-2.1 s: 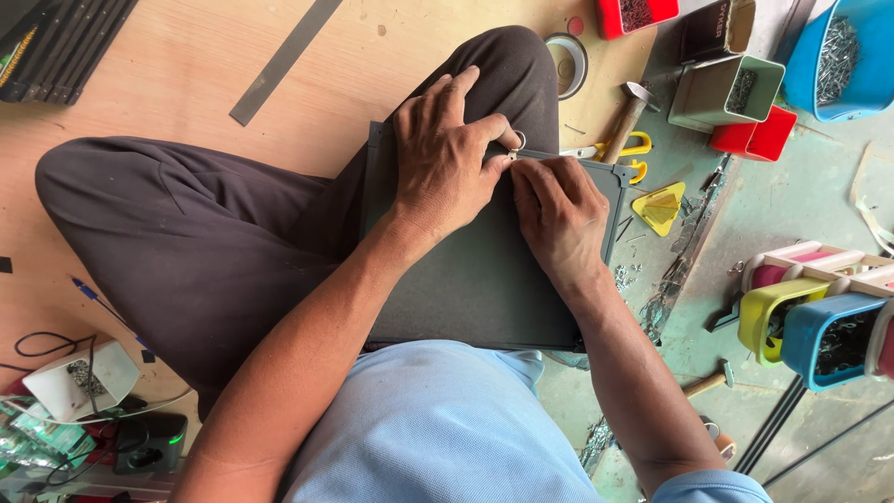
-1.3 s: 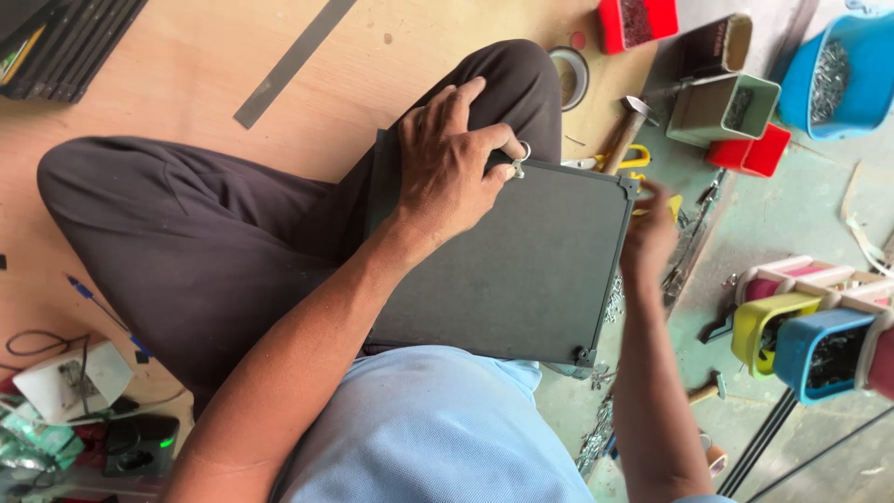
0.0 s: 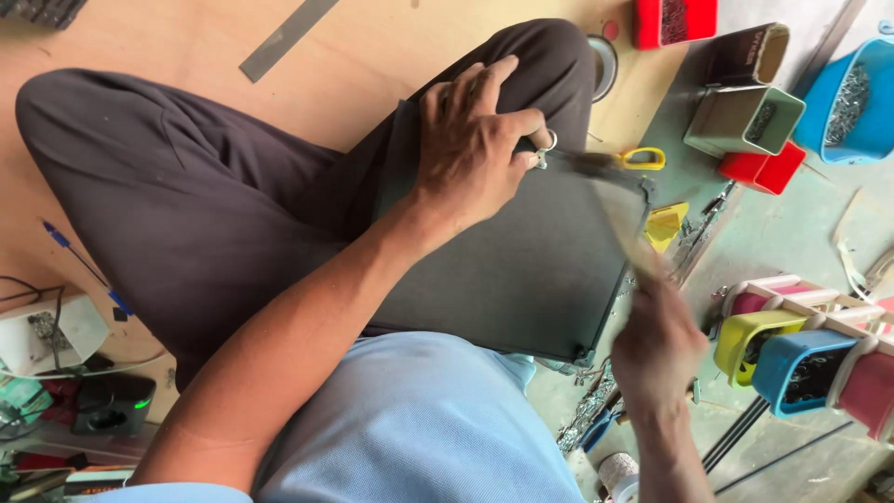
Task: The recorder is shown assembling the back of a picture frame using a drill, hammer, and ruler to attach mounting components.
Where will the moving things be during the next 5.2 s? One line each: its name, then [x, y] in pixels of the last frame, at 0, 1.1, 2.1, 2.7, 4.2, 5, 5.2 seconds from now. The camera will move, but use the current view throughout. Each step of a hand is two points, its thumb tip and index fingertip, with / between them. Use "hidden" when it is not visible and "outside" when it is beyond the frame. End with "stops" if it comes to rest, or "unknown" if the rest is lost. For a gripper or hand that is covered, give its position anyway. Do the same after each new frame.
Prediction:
large wooden-handled hammer: [626, 231] [632, 133] stops
cordless drill: [590, 338] hidden hidden [696, 228] [674, 193] [708, 267] [640, 299]
left hand: [529, 160]/[539, 137] [525, 157]/[540, 136] [543, 164]/[550, 150] [539, 151]/[544, 141] [537, 144]/[538, 147] [546, 169]/[557, 144] [544, 174]/[559, 148]
right hand: [644, 282]/[656, 242] [607, 235]/[618, 227] [617, 356]/[638, 323] [672, 267]/[669, 235] [659, 240]/[678, 194] [665, 283]/[680, 258] [643, 321]/[664, 300]

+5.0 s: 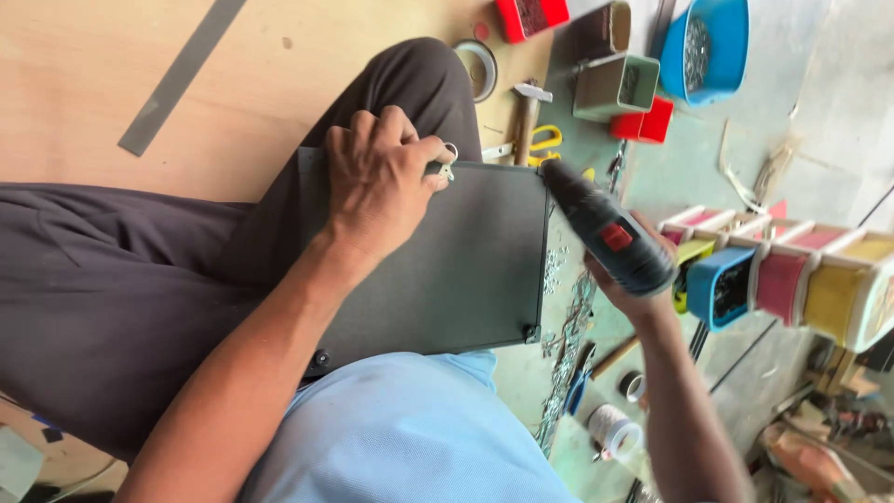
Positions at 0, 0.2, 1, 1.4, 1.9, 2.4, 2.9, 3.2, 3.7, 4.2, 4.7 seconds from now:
cordless drill: [612, 235] [572, 273] hidden hidden hidden hidden hidden hidden hidden hidden hidden
metal ring hanger: [447, 162] [451, 166] [451, 167] [448, 168] [449, 168] [449, 172] [451, 173] [453, 166] [468, 168] [464, 164] [458, 162]
left hand: [444, 183]/[447, 158] [443, 188]/[450, 161] [445, 185]/[447, 166] [450, 189]/[445, 164] [448, 200]/[451, 159] [445, 197]/[449, 164] [446, 195]/[453, 162] [450, 195]/[455, 152] [464, 192]/[471, 154] [459, 194]/[465, 164] [460, 178]/[454, 171]
right hand: [580, 258]/[587, 232] [580, 292]/[592, 269] [555, 223]/[565, 223] [553, 206]/[555, 210] [555, 213]/[559, 212] [556, 216]/[563, 213] [561, 220]/[567, 216] [591, 177]/[606, 168] [494, 177]/[499, 167] [474, 178]/[482, 169] [470, 186]/[472, 163]

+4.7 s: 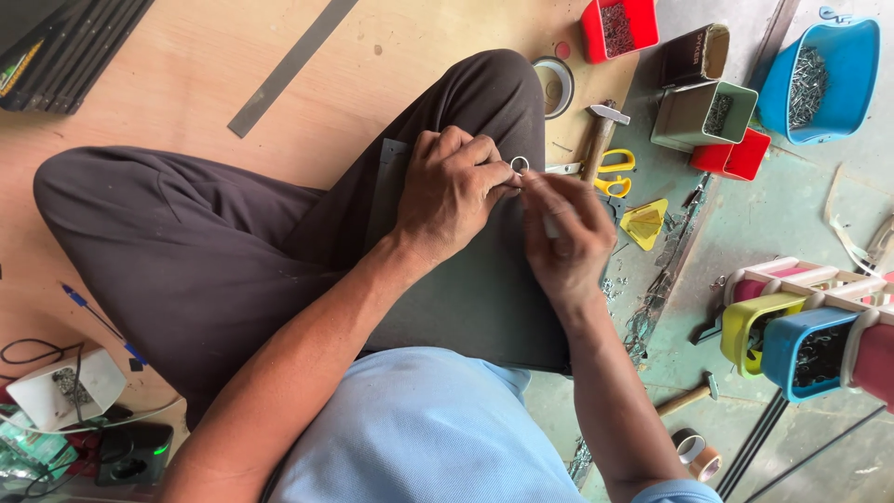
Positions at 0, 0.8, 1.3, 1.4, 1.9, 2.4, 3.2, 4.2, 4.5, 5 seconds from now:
large wooden-handled hammer: [601, 144] [643, 159] [604, 240] [650, 247] [578, 236] [635, 174] [583, 159] stops
left hand: [517, 187]/[513, 179] [510, 186]/[505, 182] [509, 185]/[501, 181] [507, 182]/[503, 177] [495, 177]/[496, 185] [512, 179]/[506, 177] [509, 181]/[505, 177] [509, 188]/[519, 159] [500, 193]/[520, 164] [515, 209]/[513, 169]
right hand: [527, 195]/[530, 172] [630, 209]/[640, 186] [633, 269]/[659, 234] [645, 288]/[658, 261] [633, 281]/[630, 248] [623, 241]/[636, 212] [615, 212]/[612, 197] [517, 188]/[524, 183] [504, 201]/[510, 192] [654, 176]/[649, 177]

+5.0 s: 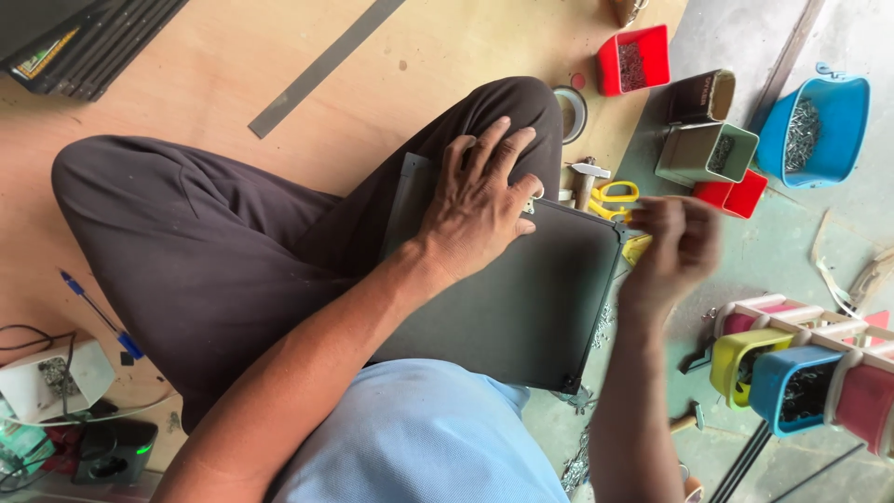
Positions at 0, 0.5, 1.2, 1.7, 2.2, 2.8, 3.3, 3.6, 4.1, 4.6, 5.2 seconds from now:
metal ring hanger: [532, 200] [531, 196] [525, 180] [533, 181] [528, 187] stops
left hand: [528, 226]/[529, 188] [522, 233]/[533, 185] [514, 226]/[529, 158] [525, 223]/[519, 167] [520, 229]/[533, 180] [522, 227]/[531, 186] [514, 234]/[530, 184] [514, 232]/[533, 182] [517, 234]/[529, 183] [513, 236]/[528, 184] [510, 248]/[534, 183]
right hand: [664, 201]/[658, 202] [603, 255]/[608, 255] [613, 304]/[626, 301] [624, 309]/[627, 315] [640, 302]/[638, 302] [567, 216]/[566, 215] [524, 208]/[529, 195] [523, 207]/[530, 196] [524, 207]/[530, 195] [626, 245]/[626, 235] [605, 244]/[609, 233]

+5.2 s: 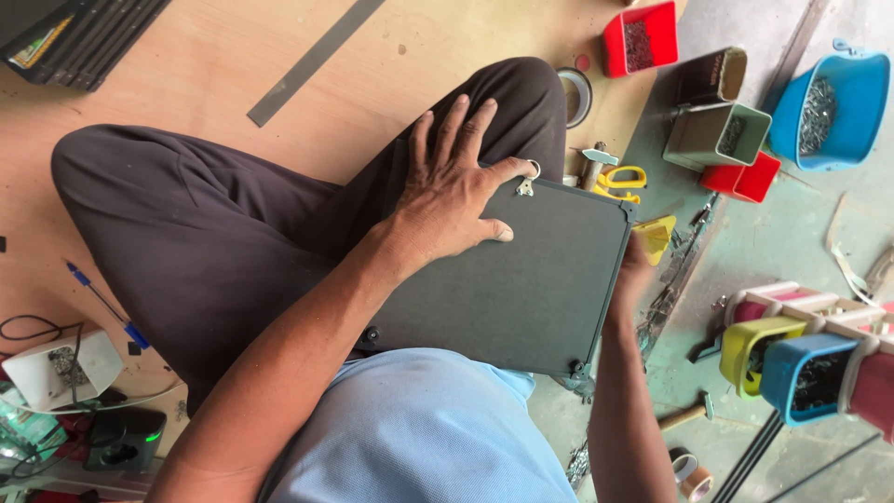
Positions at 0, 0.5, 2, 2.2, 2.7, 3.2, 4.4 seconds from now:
large wooden-handled hammer: [594, 172] [594, 172] [594, 172] [594, 172] [594, 172] [594, 172] [681, 277]
right hand: [608, 237]/[611, 226] [522, 208]/[526, 193] [515, 199]/[523, 191] [524, 205]/[531, 193] [599, 262]/[593, 260] [588, 252]/[582, 254] [650, 284]/[658, 255]

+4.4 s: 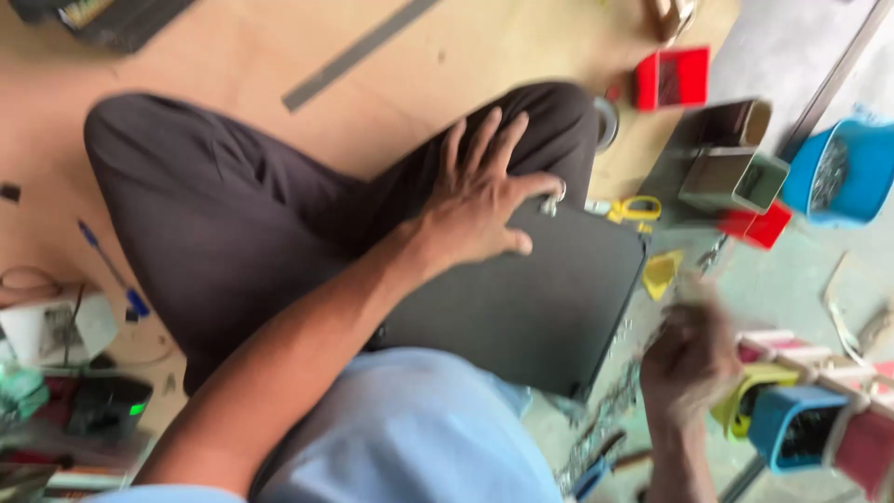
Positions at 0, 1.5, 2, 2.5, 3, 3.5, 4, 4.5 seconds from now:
black-backed picture frame: [508, 282] [504, 285] [505, 276] [508, 271] [512, 276] [514, 284] [513, 279] [492, 254]
large wooden-handled hammer: [693, 300] [597, 217] stops
cordless drill: hidden [687, 366] [680, 276] [675, 260] [644, 257] [621, 259] [614, 240] [633, 280]
metal ring hanger: [553, 198] [555, 211] [559, 203] [561, 196] [562, 201] [561, 201] [554, 196] [500, 152]
left hand: [522, 251]/[555, 188] [536, 242]/[555, 201] [538, 232]/[557, 202] [540, 232]/[560, 202] [537, 236]/[563, 198] [538, 236]/[564, 193] [529, 229]/[554, 187] [484, 195]/[491, 145]
right hand: [661, 305]/[671, 277] [660, 382]/[668, 359] [653, 317]/[657, 289] [645, 299]/[655, 268] [643, 299]/[653, 245] [651, 292]/[653, 255] [626, 300]/[644, 272] [602, 302]/[624, 301]

